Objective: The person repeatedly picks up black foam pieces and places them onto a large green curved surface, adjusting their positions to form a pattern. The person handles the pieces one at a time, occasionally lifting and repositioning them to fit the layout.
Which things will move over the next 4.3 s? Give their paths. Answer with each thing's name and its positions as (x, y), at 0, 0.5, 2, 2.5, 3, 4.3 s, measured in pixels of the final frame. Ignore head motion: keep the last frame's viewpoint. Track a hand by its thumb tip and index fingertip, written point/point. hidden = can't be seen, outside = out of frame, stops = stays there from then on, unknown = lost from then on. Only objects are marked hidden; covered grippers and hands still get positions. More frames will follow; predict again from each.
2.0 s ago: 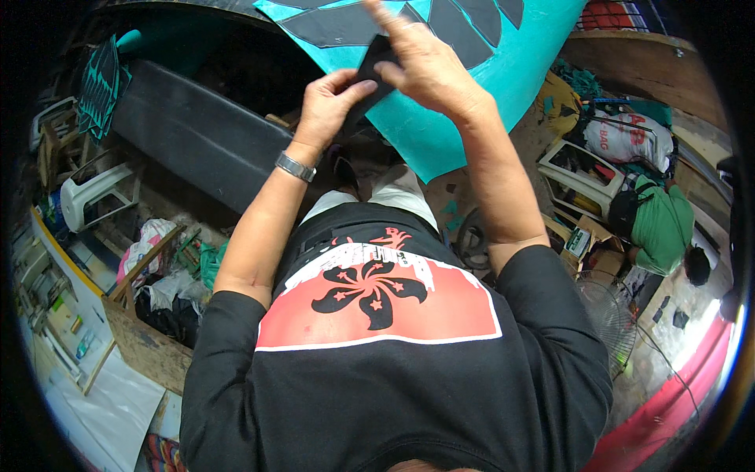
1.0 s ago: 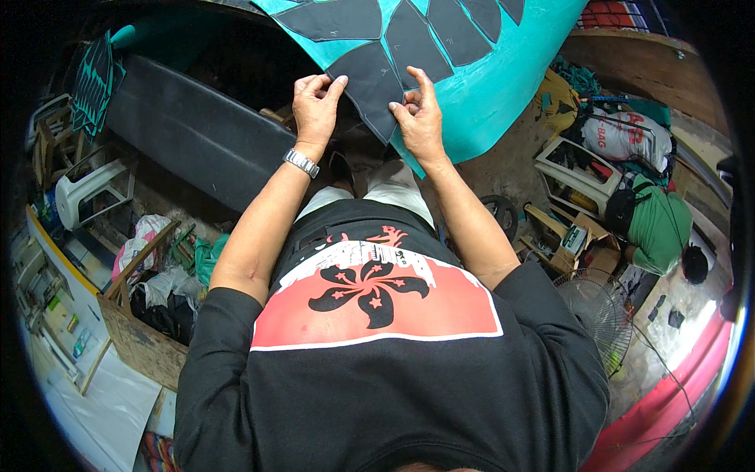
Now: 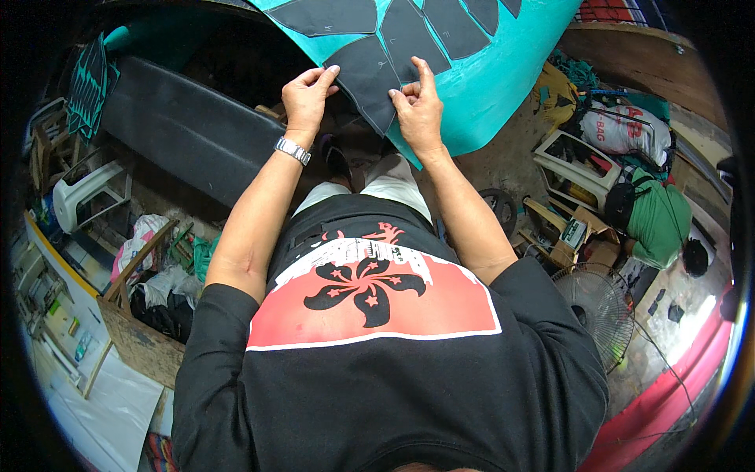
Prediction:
black foam piece, tapered: (369, 79) (369, 78) (366, 83) (370, 90) (450, 71) (420, 94)
left hand: (336, 69)/(334, 71) (337, 70)/(333, 73) (329, 75)/(320, 80) (328, 69)/(321, 66) (307, 36)/(294, 26) (395, 84)/(387, 69)
right hand: (392, 93)/(414, 58) (391, 93)/(418, 57) (391, 97)/(404, 57) (394, 106)/(396, 60) (475, 100)/(481, 64) (436, 115)/(457, 81)

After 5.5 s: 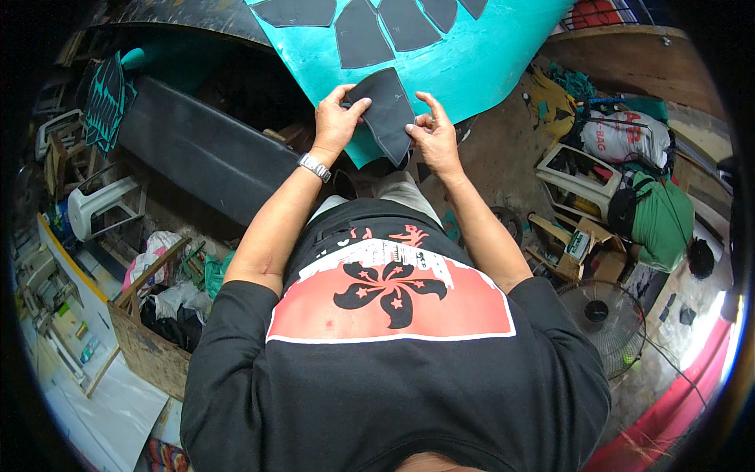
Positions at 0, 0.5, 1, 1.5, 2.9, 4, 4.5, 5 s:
black foam piece, tapered: (385, 110) (377, 104) (367, 110) (360, 109) (370, 108) (356, 98) (347, 98) (345, 101)
left hand: (372, 99)/(361, 88) (358, 82)/(348, 74) (348, 85)/(339, 78) (342, 83)/(334, 78) (374, 127)/(373, 126) (355, 112)/(363, 112) (332, 128)/(344, 124) (333, 153)/(339, 148)
right hand: (406, 128)/(416, 95) (395, 124)/(406, 91) (383, 134)/(392, 101) (378, 131)/(385, 100) (389, 128)/(398, 94) (394, 133)/(373, 93) (360, 155)/(336, 125) (366, 110)/(359, 74)

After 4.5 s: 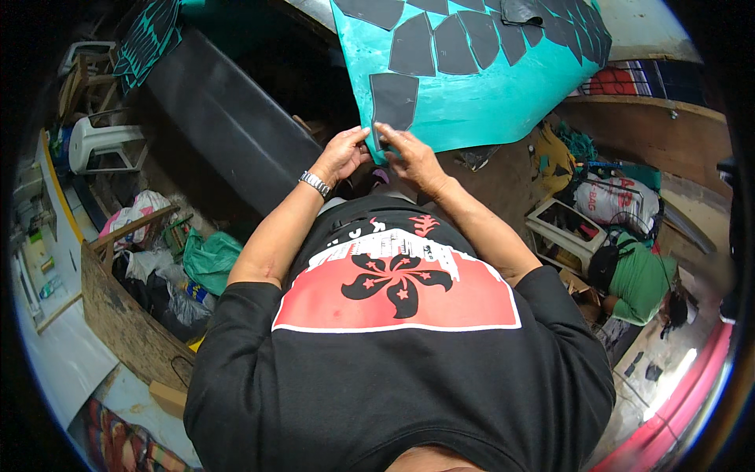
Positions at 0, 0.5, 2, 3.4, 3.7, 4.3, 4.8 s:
left hand: (367, 127)/(378, 128) (361, 152)/(364, 150) (198, 192)/(200, 191) (152, 161)/(155, 159) (154, 176)/(157, 173) (292, 149)/(301, 146) (382, 124)/(379, 116)
right hand: (389, 158)/(379, 123) (406, 118)/(411, 85) (261, 125)/(258, 88) (248, 8)/outside (218, 162)/(217, 125) (331, 247)/(352, 228) (451, 125)/(472, 102)

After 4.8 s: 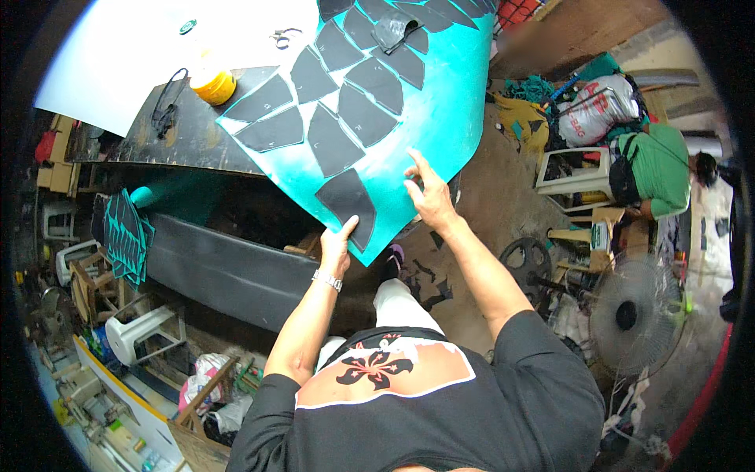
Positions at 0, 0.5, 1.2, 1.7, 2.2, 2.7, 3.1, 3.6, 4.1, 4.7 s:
black foam piece, rounded edge: (394, 31) (394, 31) (383, 33) outside (422, 213) (408, 190) (391, 185) (387, 188) (388, 194) (391, 199)
left hand: (354, 219)/(349, 211) (326, 221)/(307, 214) (432, 69)/(416, 50) (427, 55)/(414, 50) (397, 192)/(391, 186) (387, 225)/(384, 223) (391, 225)/(391, 225) (389, 226)/(389, 225) (400, 241)/(401, 241) (361, 236)/(372, 219)
right hand: (408, 183)/(411, 150) (418, 71)/(407, 42) (399, 23)/(385, 5) outside (445, 208)/(419, 165) (415, 164)/(395, 119) (372, 157)/(340, 129) (367, 158)/(338, 133) (368, 155)/(344, 134) (347, 199)/(324, 171)

